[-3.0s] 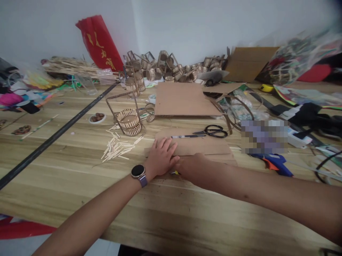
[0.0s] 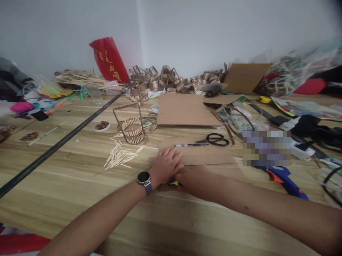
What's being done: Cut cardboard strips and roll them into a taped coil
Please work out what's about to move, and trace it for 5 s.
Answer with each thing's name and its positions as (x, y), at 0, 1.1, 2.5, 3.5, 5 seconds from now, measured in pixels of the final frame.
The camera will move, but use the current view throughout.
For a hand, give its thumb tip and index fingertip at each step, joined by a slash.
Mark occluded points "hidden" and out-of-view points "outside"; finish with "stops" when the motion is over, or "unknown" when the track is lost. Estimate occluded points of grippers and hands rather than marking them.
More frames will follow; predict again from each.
yellow and black utility knife: (176, 183) hidden (171, 185) hidden (164, 185)
narrow brown cardboard strip: (209, 171) (191, 177) (207, 172) (190, 177) (207, 173)

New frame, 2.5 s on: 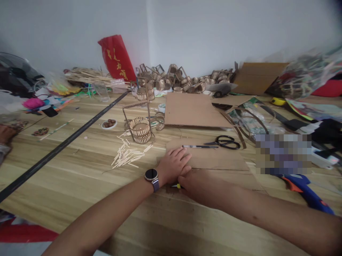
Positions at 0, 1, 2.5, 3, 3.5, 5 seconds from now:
yellow and black utility knife: (178, 186) hidden (171, 186) (174, 187) (190, 188) (208, 188)
narrow brown cardboard strip: (216, 176) (198, 180) (217, 177) (216, 177) (209, 174) (200, 179)

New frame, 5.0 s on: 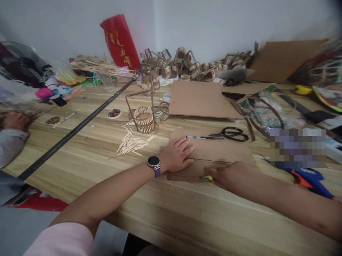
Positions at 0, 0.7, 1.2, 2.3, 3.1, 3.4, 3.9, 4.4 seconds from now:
yellow and black utility knife: (210, 178) (234, 226) (234, 226) (234, 226) (234, 226) (234, 226) (225, 221) outside
narrow brown cardboard strip: (202, 170) (214, 170) (210, 160) (211, 165) (214, 167) (213, 170) (212, 174) (206, 177)
left hand: (193, 162)/(193, 147) (199, 187)/(199, 167) (189, 164)/(187, 166) (187, 153)/(183, 155) (190, 157)/(186, 159) (186, 170)/(181, 170) (182, 176)/(192, 173) (180, 185)/(193, 182)
right hand: (217, 178)/(215, 177) (237, 193)/(230, 174) (235, 175)/(232, 176) (238, 166)/(240, 169) (245, 172)/(238, 174) (246, 186)/(241, 185) (236, 241)/(225, 211) (312, 255)/(283, 237)

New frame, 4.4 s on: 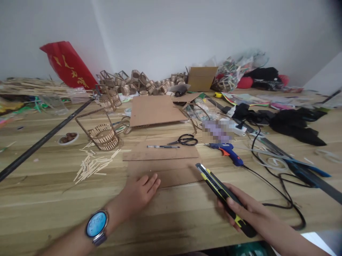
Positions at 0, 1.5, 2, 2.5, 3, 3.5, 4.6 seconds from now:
yellow and black utility knife: (224, 198) (238, 189) (240, 192) (239, 190) (238, 192) (236, 194) (231, 193)
left hand: (149, 188)/(159, 182) (187, 196)/(198, 186) (187, 193)/(197, 185) (195, 188)/(204, 184) (203, 187)/(210, 181) (201, 183)/(210, 180) (199, 176)/(209, 174)
right hand: (222, 195)/(216, 194) (242, 198)/(229, 183) (243, 201)/(230, 186) (241, 196)/(228, 181) (244, 199)/(231, 185) (244, 206)/(230, 186) (237, 200)/(225, 185)

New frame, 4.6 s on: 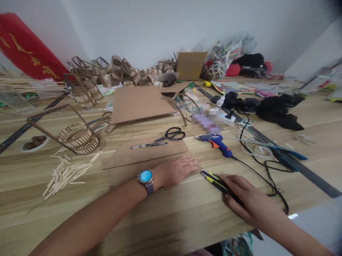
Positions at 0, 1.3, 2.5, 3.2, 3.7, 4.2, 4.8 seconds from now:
yellow and black utility knife: (221, 186) (217, 179) (213, 182) (210, 182) (206, 175) (203, 173) (202, 176)
left hand: (189, 172)/(199, 168) (185, 166)/(195, 163) (183, 165)/(194, 162) (176, 172)/(184, 166) (176, 166)/(183, 161) stops
right hand: (226, 192)/(214, 178) (219, 183)/(211, 172) (215, 188)/(207, 175) (211, 186)/(205, 174) (206, 179)/(201, 168) (206, 178)/(198, 167) (204, 181)/(197, 171)

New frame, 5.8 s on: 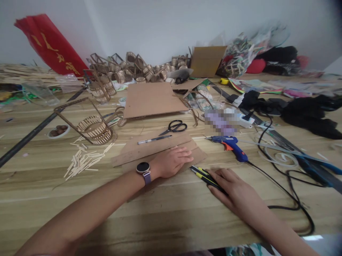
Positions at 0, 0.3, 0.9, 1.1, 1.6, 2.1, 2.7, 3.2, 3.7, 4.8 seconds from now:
yellow and black utility knife: (208, 180) (206, 181) (202, 184) (202, 185) (199, 186) (200, 175) (195, 180) (186, 183) (180, 191) (179, 194)
narrow brown cardboard strip: (164, 170) (164, 170) (164, 168) (165, 169) (165, 168) (166, 162) (166, 160) (166, 159) (168, 159) (166, 161)
left hand: (185, 161)/(194, 161) (185, 162)/(194, 161) (184, 162)/(193, 160) (185, 162)/(193, 160) (181, 160)/(190, 159) (169, 177)/(176, 162) (169, 171)/(176, 162) (168, 166)/(175, 161) (167, 166)/(175, 161) (158, 148)/(170, 154)
right hand: (213, 186)/(205, 174) (211, 188)/(203, 176) (206, 192)/(200, 179) (204, 192)/(198, 179) (202, 191)/(195, 178) (200, 179)/(195, 167) (199, 184)/(192, 173) (190, 189)/(184, 178) (183, 195)/(178, 182) (184, 202)/(178, 186)

